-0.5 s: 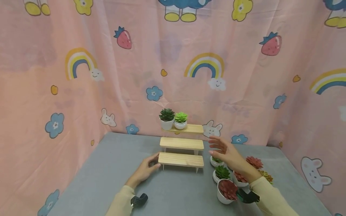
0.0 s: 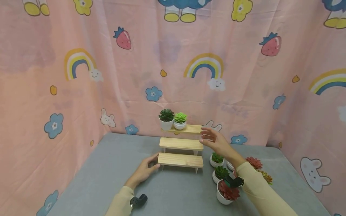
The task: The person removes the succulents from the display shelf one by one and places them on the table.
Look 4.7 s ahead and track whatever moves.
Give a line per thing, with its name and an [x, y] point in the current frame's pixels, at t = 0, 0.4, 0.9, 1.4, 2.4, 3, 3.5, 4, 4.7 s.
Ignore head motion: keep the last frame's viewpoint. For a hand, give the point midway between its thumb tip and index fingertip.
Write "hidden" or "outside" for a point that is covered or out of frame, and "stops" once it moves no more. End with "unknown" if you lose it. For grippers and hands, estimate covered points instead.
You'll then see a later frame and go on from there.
light green succulent in white pot: [181, 121] [181, 121] [181, 121] [181, 121] [181, 121] [188, 119] [196, 120] [200, 124] [205, 129]
right hand: [205, 133] [200, 127] [193, 120] [188, 120] [184, 122] [191, 121] [200, 122] [203, 126] [209, 131]

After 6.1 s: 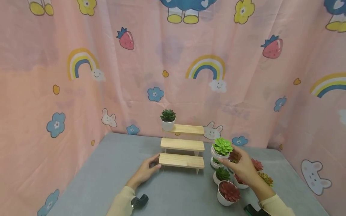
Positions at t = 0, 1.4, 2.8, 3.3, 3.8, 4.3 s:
light green succulent in white pot: [222, 149] [246, 174] [256, 191] [255, 195] [253, 196] [252, 197]
right hand: [226, 148] [250, 171] [258, 189] [256, 192] [255, 194] [253, 196]

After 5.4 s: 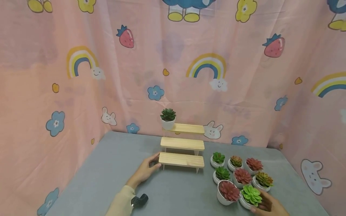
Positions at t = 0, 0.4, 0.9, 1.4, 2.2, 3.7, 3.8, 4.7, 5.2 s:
right hand: [255, 194] [262, 187] [264, 171] [249, 157] [229, 143] [185, 121] [182, 120] [176, 117] [176, 120]

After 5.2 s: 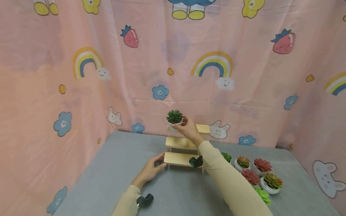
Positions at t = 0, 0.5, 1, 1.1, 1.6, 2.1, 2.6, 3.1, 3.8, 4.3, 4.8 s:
dark green succulent in white pot: [175, 121] [184, 122] [192, 127] [193, 129] [204, 136] [215, 142] [224, 151] [238, 158] [252, 165] [257, 168] [263, 173]
right hand: [181, 120] [189, 122] [198, 127] [200, 128] [211, 134] [224, 140] [232, 147] [247, 155] [263, 163] [268, 166] [274, 170]

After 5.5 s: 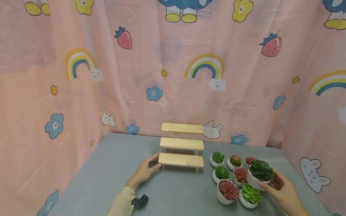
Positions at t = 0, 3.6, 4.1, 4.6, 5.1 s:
dark green succulent in white pot: [260, 175] [276, 199] stops

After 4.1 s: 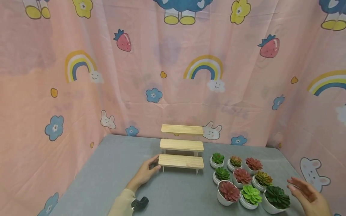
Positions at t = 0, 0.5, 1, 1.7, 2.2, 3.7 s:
right hand: [292, 178] [282, 169] [273, 165] [259, 156] [245, 152] [214, 142]

